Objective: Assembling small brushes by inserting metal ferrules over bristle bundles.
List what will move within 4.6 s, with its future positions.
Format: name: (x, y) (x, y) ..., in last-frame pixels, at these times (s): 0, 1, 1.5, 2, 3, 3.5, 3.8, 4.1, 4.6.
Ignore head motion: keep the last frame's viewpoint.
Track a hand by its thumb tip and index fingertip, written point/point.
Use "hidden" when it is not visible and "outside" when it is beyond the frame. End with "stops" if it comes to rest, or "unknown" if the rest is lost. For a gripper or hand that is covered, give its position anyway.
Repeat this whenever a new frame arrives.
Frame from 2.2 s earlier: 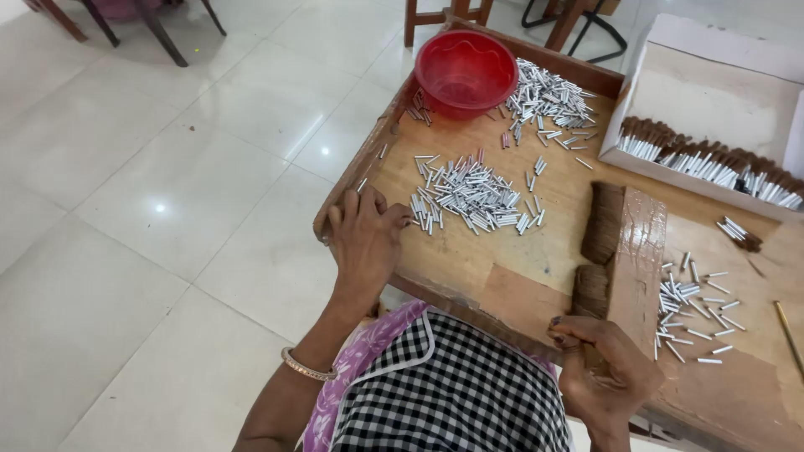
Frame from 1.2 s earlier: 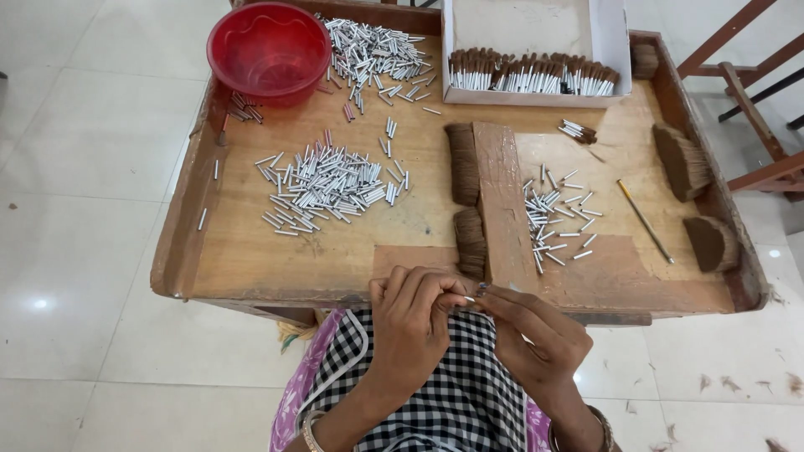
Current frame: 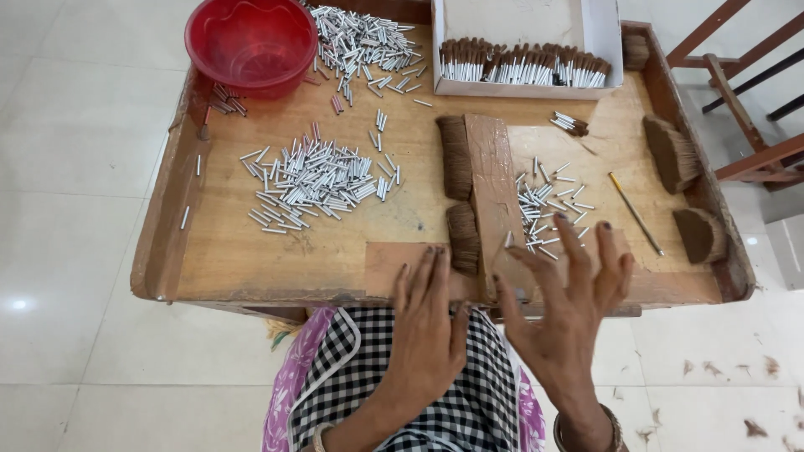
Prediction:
small silver metal ferrule: hidden hidden hidden hidden (453, 303) (447, 298) (457, 308) (493, 281) hidden
small tuft of brown bristles: hidden (489, 280) (470, 302) (437, 290) (463, 306) hidden hidden hidden hidden
left hand: (457, 299)/(443, 252) (486, 285)/(478, 270) (456, 299)/(461, 293) (271, 247)/(268, 236) (447, 298)/(438, 297) (441, 296)/(434, 294) (443, 299)/(440, 306) (457, 301)/(450, 281) (459, 283)/(459, 248)
right hand: (507, 275)/(524, 254) (491, 287)/(496, 281) (506, 294)/(487, 288) (461, 283)/(444, 279) (482, 304)/(473, 293) (476, 306)/(459, 289) (485, 303)/(474, 298) (513, 292)/(509, 280) (474, 270)/(479, 262)

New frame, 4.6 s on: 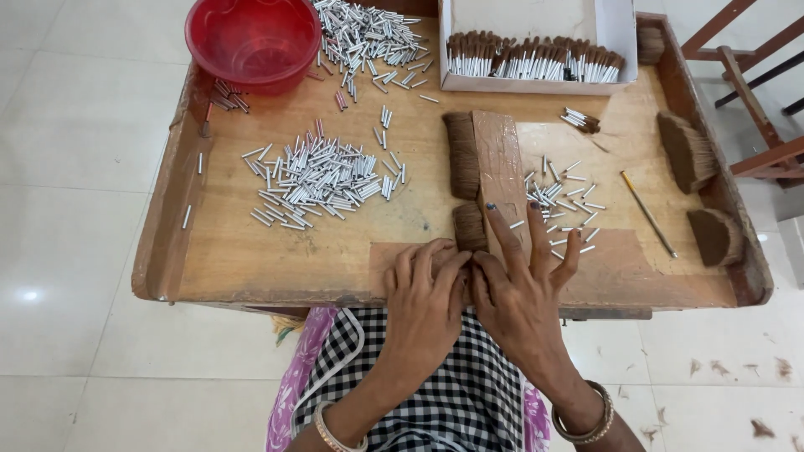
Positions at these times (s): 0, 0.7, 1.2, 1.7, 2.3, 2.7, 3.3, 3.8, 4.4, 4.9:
small silver metal ferrule: hidden hidden hidden hidden (459, 309) (464, 307) (446, 300) (463, 312) hidden hidden
small tuft of brown bristles: (471, 257) (489, 286) (477, 306) (448, 299) (470, 307) (474, 310) hidden hidden hidden hidden
left hand: (460, 283)/(460, 247) (474, 287)/(474, 275) (467, 301)/(472, 298) (295, 246)/(290, 238) (445, 303)/(445, 306) (449, 303)/(447, 303) (440, 302)/(439, 292) (448, 304)/(447, 309) (462, 311)/(440, 251) (460, 273)/(456, 257)
right hand: (475, 269)/(480, 261) (495, 292)/(500, 284) (514, 301)/(498, 293) (468, 289)/(451, 284) (481, 301)/(480, 301) (496, 307)/(485, 301) (475, 309)/(458, 291) (492, 311)/(483, 305) (470, 275)/(476, 259) (472, 278)/(475, 270)

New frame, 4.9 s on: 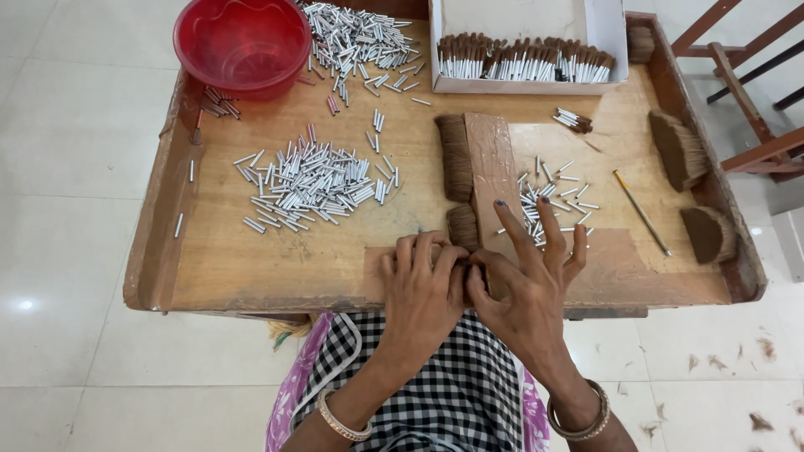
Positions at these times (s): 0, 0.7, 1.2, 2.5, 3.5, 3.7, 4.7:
small silver metal ferrule: hidden hidden hidden (461, 295) (466, 318) (512, 263) hidden
small tuft of brown bristles: (467, 261) (486, 295) (460, 288) (471, 297) hidden hidden hidden
left hand: (462, 268)/(458, 252) (477, 291)/(478, 288) (364, 246)/(361, 237) (448, 289)/(445, 290) (453, 305)/(452, 314) (464, 297)/(456, 271) (476, 279)/(475, 258)
right hand: (474, 273)/(476, 265) (517, 291)/(507, 285) (487, 283)/(470, 281) (490, 298)/(478, 285) (489, 310)/(481, 312) (519, 279)/(518, 271) (490, 289)/(495, 279)

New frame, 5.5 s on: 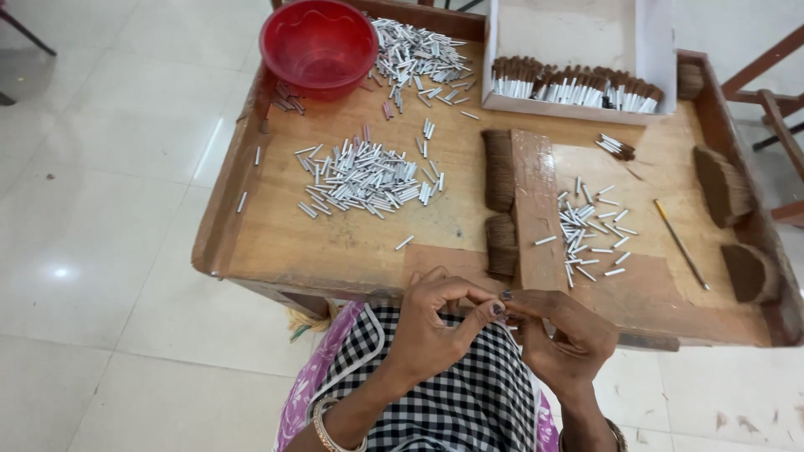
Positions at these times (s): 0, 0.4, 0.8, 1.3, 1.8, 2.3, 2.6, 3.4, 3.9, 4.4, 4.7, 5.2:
small silver metal ferrule: (404, 242) (459, 273) (495, 308) (486, 301) (495, 306) hidden hidden hidden hidden hidden hidden hidden
small silver metal ferrule: hidden hidden hidden hidden hidden hidden hidden hidden hidden hidden (465, 279) (398, 241)
small tuft of brown bristles: (504, 308) (496, 293) (504, 308) hidden hidden hidden hidden hidden hidden hidden hidden hidden
small tuft of brown bristles: hidden hidden hidden hidden hidden hidden (506, 251) (527, 288) (503, 299) (479, 290) (480, 284) (440, 280)
left hand: (496, 307)/(488, 302) (441, 275)/(439, 264) (476, 304)/(480, 302) (478, 294)/(474, 294) (474, 298)/(476, 302) (494, 287)/(487, 244) (498, 273)/(492, 228) (518, 286)/(513, 286) (497, 300)/(495, 294) (365, 218)/(366, 215) (457, 276)/(454, 274) (406, 252)/(394, 232)
right hand: (520, 303)/(514, 295) (514, 296)/(505, 292) (522, 307)/(514, 301) (513, 311)/(502, 293) (523, 308)/(517, 295) (552, 279)/(564, 258) (517, 263)/(516, 251) (530, 305)/(541, 273) (525, 304)/(513, 290) (498, 289)/(487, 287) (490, 290)/(490, 284) (470, 298)/(470, 265)

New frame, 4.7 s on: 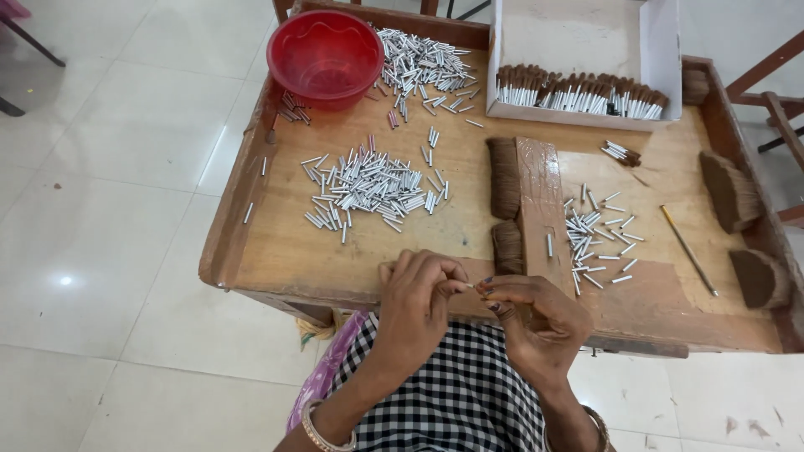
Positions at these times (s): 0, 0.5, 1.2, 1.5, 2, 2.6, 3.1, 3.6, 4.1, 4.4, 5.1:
small silver metal ferrule: (467, 285) (400, 248) (393, 237) (393, 237) (393, 237) (393, 237) (393, 237) (393, 237) (482, 311) (484, 313) (467, 307)
small tuft of brown bristles: (482, 290) (443, 286) (443, 286) (443, 285) (443, 285) (446, 285) (473, 315) (480, 309) (491, 311) (495, 317) hidden
left hand: (459, 282)/(456, 280) (409, 259)/(396, 239) (504, 283)/(500, 247) (500, 281)/(494, 263) (441, 332)/(426, 282) (430, 306)/(414, 255) (463, 312)/(465, 312) (448, 292)/(447, 289) (469, 306)/(467, 305) (463, 310)/(471, 311) (458, 305)/(458, 303)
right hand: (493, 296)/(493, 290) (473, 304)/(472, 271) (515, 274)/(519, 268) (516, 287)/(518, 276) (458, 300)/(455, 287) (475, 288)/(461, 282) (506, 312)/(495, 306) (503, 306)/(487, 300) (498, 311)/(496, 307) (517, 312)/(503, 308) (496, 319)/(483, 300)

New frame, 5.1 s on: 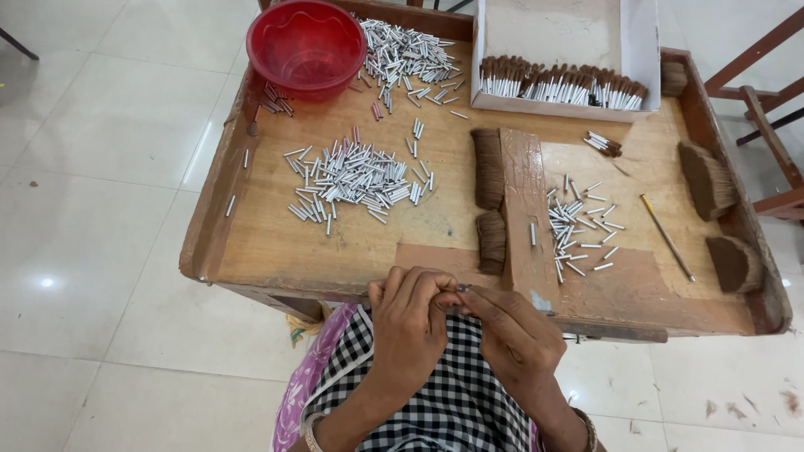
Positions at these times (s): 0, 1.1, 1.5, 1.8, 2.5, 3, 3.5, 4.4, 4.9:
small silver metal ferrule: (457, 295) (489, 316) hidden hidden hidden hidden hidden hidden hidden
small silver metal ferrule: hidden hidden hidden hidden hidden hidden (417, 245) (482, 295) (477, 296)
small tuft of brown bristles: hidden hidden hidden (496, 253) (520, 285) (490, 298) (467, 281) (492, 297) hidden
left hand: (448, 293)/(448, 291) (473, 307)/(477, 310) (496, 291)/(487, 252) (491, 275)/(482, 232) (506, 283)/(502, 280) (480, 295)/(480, 293) (401, 246)/(402, 243) (462, 288)/(465, 286) (454, 293)/(459, 289)
right hand: (486, 306)/(472, 287) (505, 317)/(500, 314) (544, 275)/(550, 261) (504, 264)/(502, 257) (530, 293)/(530, 267) (513, 299)/(502, 287) (481, 284)/(476, 280) (509, 306)/(500, 284) (505, 305)/(500, 282)

